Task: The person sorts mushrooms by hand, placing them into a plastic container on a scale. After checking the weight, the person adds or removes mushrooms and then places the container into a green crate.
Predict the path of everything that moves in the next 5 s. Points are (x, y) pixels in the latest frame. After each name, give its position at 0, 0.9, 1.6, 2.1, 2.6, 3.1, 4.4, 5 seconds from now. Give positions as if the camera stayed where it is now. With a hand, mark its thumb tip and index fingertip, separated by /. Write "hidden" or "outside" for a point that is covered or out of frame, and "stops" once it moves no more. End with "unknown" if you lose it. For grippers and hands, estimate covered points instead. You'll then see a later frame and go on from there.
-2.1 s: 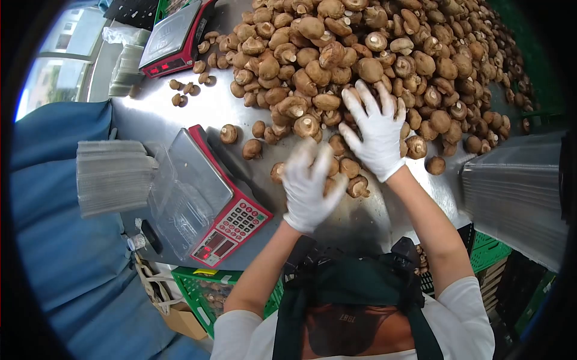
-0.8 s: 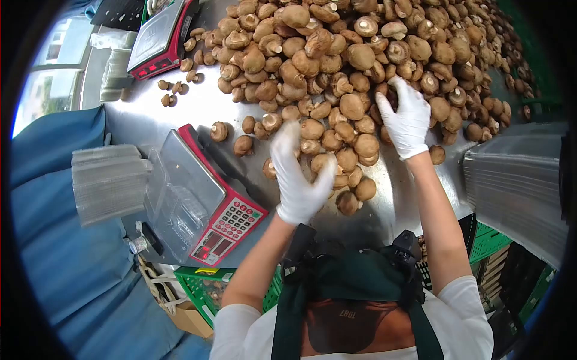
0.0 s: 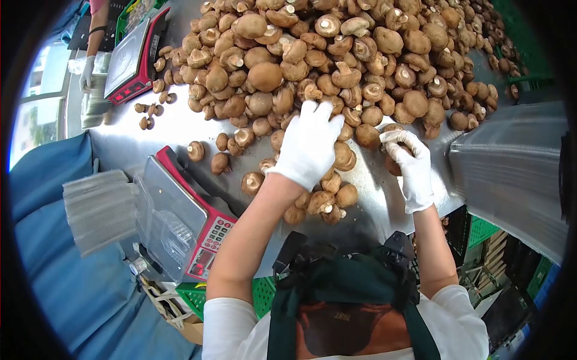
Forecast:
handful of brown mushrooms: (393, 151) (369, 107) (407, 197) (444, 238) hidden hidden hidden hidden
handful of brown mushrooms: hidden hidden hidden hidden hidden hidden (415, 32) (356, 169)
left hand: (322, 138)/(338, 117) (301, 105)/(293, 81) (416, 134)/(417, 76) (333, 121)/(339, 97) (371, 73)/(375, 39) (371, 10)/outside (334, 125)/(333, 94) (319, 210)/(328, 180)
right hand: (389, 145)/(384, 139) (357, 121)/(356, 106) (409, 195)/(404, 161) (439, 245)/(451, 226) (406, 37)/(405, 15) (388, 47)/(392, 21) (404, 34)/(411, 13) (342, 172)/(348, 163)

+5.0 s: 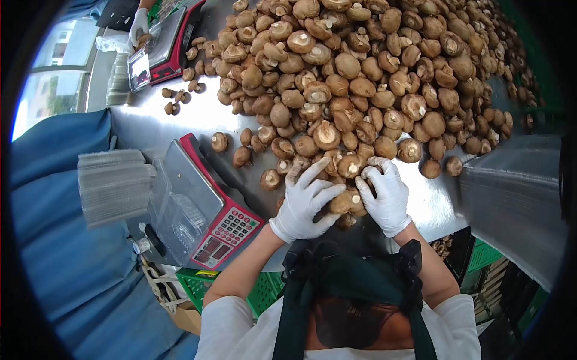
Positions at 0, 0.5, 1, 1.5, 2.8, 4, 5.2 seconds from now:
handful of brown mushrooms: (371, 178) (370, 180) (394, 162) (379, 155) (381, 249) (429, 267) (434, 263)
left hand: (333, 213)/(345, 185) (332, 122)/(345, 99) (243, 111)/(249, 93) (299, 134)/(292, 113) (423, 208)/(436, 192) (436, 223)/(440, 218) (269, 156)/(278, 140)
right hand: (358, 180)/(365, 172) (364, 190)/(361, 177) (389, 151)/(388, 140) (371, 155)/(363, 137) (403, 225)/(381, 212) (446, 258)/(437, 243) (448, 260)/(448, 251)

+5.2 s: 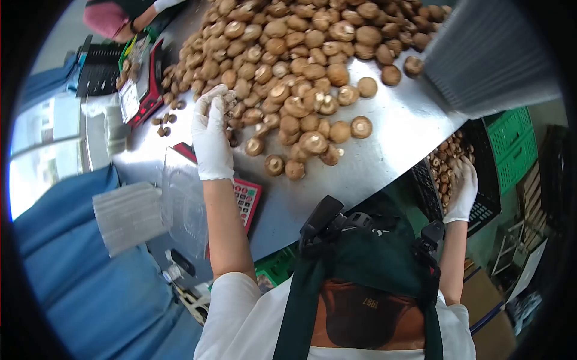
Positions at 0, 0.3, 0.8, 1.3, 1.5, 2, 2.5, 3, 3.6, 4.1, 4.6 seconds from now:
bunch of brown mushrooms: hidden hidden hidden hidden hidden hidden (313, 153) (303, 164) (318, 151) (314, 144) (320, 150)
brown mushroom: hidden (350, 131) (315, 106) (326, 93) (403, 105) hidden hidden hidden hidden hidden hidden
small brown mushroom: hidden hidden hidden hidden hidden hidden hidden (278, 100) (433, 139) hidden hidden
left hand: (222, 98)/(229, 89) (283, 149)/(265, 127) (328, 157)/(283, 119) (328, 159)/(285, 124) (321, 153)/(278, 116) (345, 181)/(346, 156) (334, 181)/(299, 170) (336, 191)/(280, 180) (336, 182)/(297, 149) (333, 178)/(302, 132) (337, 173)/(312, 138)
right hand: (465, 165)/(461, 158) (338, 134)/(336, 109) (309, 115)/(307, 85) (328, 101)/(326, 80) (399, 119)/(403, 88) (349, 139)/(349, 107) (321, 168)/(310, 157) (288, 118)/(271, 111) (425, 140)/(417, 120) (316, 137)/(313, 111) (326, 161)/(321, 134)

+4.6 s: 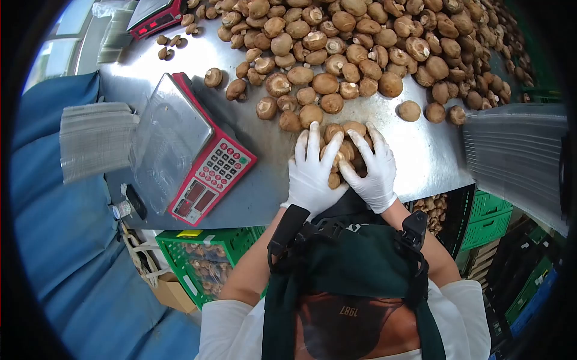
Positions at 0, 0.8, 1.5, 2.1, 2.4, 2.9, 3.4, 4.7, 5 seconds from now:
bunch of brown mushrooms: (343, 151) (341, 148) (343, 169) (329, 131) (176, 121) (134, 178) (139, 180) (153, 169) (160, 164)
large brown mushroom: hidden hidden hidden hidden hidden hidden (153, 185) (151, 173) (306, 176)
left hand: (346, 179)/(341, 135) (339, 182)/(342, 126) (335, 187)/(346, 144) (328, 162)/(332, 105) (202, 149)/(150, 105) (164, 189)/(124, 164) (127, 193)/(122, 192) (147, 177)/(134, 160) (155, 172)/(141, 153)
right hand: (342, 164)/(351, 135) (337, 156)/(351, 127) (337, 171)/(361, 141) (340, 130)/(359, 95) (192, 117)/(189, 60) (137, 172)/(120, 153) (129, 138)/(134, 143) (165, 175)/(155, 152) (313, 174)/(313, 156)

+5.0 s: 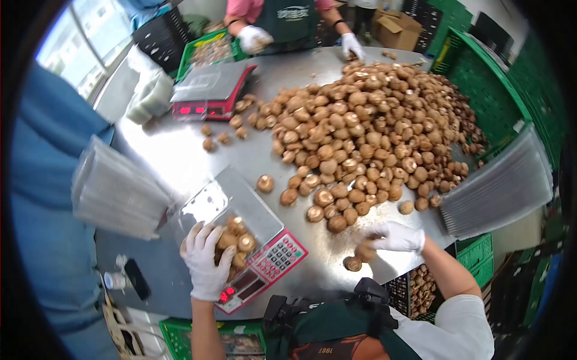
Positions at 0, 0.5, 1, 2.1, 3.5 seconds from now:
clear plastic clamshell container: (215, 229) (215, 229) (215, 229) (214, 237) (227, 251)
dark brown mushroom: (352, 264) (354, 264) (355, 264) (276, 234) (253, 250)
left hand: (230, 251)/(219, 229) (196, 247)/(180, 228) (149, 262)/(135, 250) (204, 266)/(193, 249) (199, 276)/(181, 259)
right hand: (370, 249)/(363, 241) (368, 271)/(364, 251) (356, 271)/(346, 254) (275, 253)/(261, 225) (270, 237)/(264, 223)

